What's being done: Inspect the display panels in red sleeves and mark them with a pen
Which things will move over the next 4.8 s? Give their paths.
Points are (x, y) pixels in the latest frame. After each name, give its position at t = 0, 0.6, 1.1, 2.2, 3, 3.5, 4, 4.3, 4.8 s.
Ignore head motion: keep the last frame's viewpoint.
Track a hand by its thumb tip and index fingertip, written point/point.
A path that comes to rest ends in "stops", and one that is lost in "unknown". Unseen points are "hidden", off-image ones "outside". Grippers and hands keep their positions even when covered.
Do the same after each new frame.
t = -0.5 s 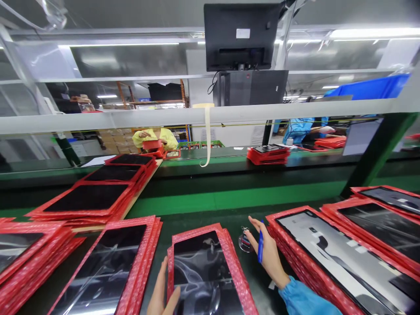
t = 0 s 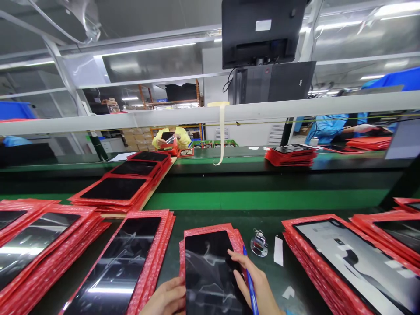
blue pen: (250, 282) (250, 281) (250, 281) (276, 294) outside (269, 291) (304, 271) (300, 262) (287, 238)
black display panel on red bubble sleeve: (213, 273) (215, 273) (214, 272) (121, 265) (135, 255) stops
silver-backed display panel with flex cable: hidden hidden hidden (221, 292) (221, 292) (227, 295) (214, 267) (218, 245) (223, 231)
right hand: (235, 271)/(231, 261) (237, 270)/(232, 262) (237, 270)/(232, 262) (260, 266)/(242, 265) outside (244, 276)/(252, 298) (280, 241)/(265, 236) (258, 236)/(246, 232) (248, 221)/(261, 232)

